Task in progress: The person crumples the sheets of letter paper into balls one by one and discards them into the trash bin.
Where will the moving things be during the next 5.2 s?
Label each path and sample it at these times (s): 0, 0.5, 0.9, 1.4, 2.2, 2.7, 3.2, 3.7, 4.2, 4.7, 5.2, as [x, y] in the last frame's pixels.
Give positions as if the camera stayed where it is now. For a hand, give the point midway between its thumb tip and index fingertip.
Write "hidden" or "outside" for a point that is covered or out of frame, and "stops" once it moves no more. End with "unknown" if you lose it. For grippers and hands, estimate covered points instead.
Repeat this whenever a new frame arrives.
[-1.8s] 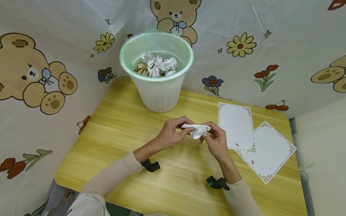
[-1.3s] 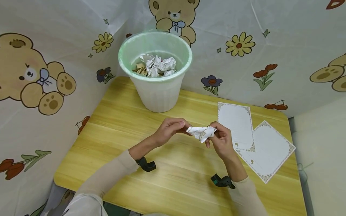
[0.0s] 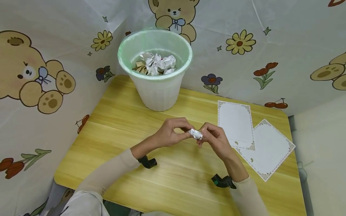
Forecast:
crumpled white letter paper: [196, 134] [196, 132] [197, 131] [196, 131] [196, 132] [195, 131] [194, 132] [193, 137] [192, 136] [184, 114] [164, 61]
left hand: [196, 134] [196, 131] [198, 136] [196, 133] [196, 136] [196, 134] [193, 135] [193, 139] [193, 139] [184, 116] [164, 62]
right hand: [203, 135] [200, 137] [202, 136] [204, 137] [201, 140] [200, 138] [200, 115] [194, 60] [191, 52] stops

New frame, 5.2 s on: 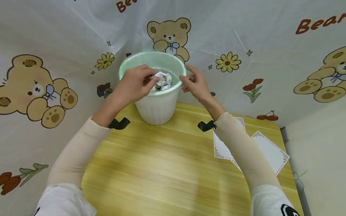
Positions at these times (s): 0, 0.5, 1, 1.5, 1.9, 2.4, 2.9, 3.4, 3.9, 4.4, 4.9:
white letter paper with ornate border: [222, 144] [222, 144] [222, 144] [230, 137] [211, 140] [194, 145] [194, 145] [193, 148] [199, 145] [201, 138] [200, 140]
left hand: [161, 78] [155, 75] [158, 84] [168, 109] [185, 139] [188, 143] [188, 143] [188, 140] [190, 135] [189, 129] [189, 127]
right hand: [185, 70] [185, 70] [202, 88] [234, 137] [217, 140] [205, 144] [208, 146] [205, 144] [215, 140] [222, 131] [219, 135]

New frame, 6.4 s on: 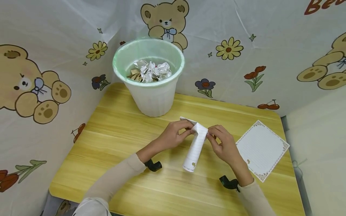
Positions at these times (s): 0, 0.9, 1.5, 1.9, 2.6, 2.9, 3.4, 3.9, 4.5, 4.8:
white letter paper with ornate border: [197, 142] [200, 144] [195, 145] [192, 144] [189, 148] [189, 149] [189, 145] [186, 145] [190, 143] [191, 144]
left hand: [197, 133] [191, 132] [196, 133] [194, 134] [197, 136] [197, 140] [191, 135] [191, 132] stops
right hand: [209, 135] [214, 136] [206, 134] [196, 134] [197, 140] [198, 144] [204, 137] [198, 137] [201, 137] [200, 136]

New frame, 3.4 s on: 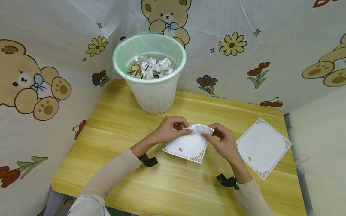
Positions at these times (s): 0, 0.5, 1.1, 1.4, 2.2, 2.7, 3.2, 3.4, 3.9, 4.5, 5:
white letter paper with ornate border: [190, 143] [187, 143] [192, 140] [192, 142] [192, 135] [194, 133] [198, 132] [196, 137] [190, 131] [197, 130] [191, 133]
left hand: [192, 133] [193, 130] [196, 129] [194, 130] [194, 130] [197, 127] [194, 127] [195, 130] [193, 124] [193, 128] [194, 132]
right hand: [205, 135] [199, 135] [202, 134] [202, 134] [202, 130] [200, 131] [203, 128] [199, 132] [199, 132] [203, 130] [197, 134]

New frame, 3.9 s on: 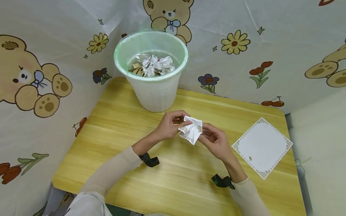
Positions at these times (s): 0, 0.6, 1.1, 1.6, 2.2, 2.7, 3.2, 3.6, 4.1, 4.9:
white letter paper with ornate border: [191, 130] [198, 129] [192, 132] [192, 129] [197, 132] [197, 135] [195, 133] [196, 131] [199, 126] [197, 138]
left hand: [194, 123] [195, 127] [195, 131] [193, 127] [192, 128] [195, 135] [197, 131] [197, 129] [200, 126] [201, 135]
right hand: [200, 131] [204, 129] [198, 134] [195, 134] [203, 133] [200, 137] [198, 134] [198, 137] [201, 132] [199, 141]

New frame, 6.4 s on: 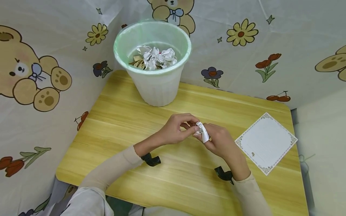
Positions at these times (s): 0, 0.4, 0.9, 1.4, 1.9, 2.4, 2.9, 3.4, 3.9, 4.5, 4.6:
white letter paper with ornate border: [202, 131] [198, 126] [196, 133] [196, 134] [195, 130] [194, 129] [189, 130] [189, 132] [187, 127] [152, 48] [150, 46]
left hand: [202, 128] [198, 127] [198, 134] [197, 135] [197, 131] [196, 131] [190, 131] [190, 133] [188, 126] [152, 51] [149, 50]
right hand: [199, 136] [201, 130] [200, 136] [203, 138] [201, 134] [201, 131] [201, 95] [191, 47] stops

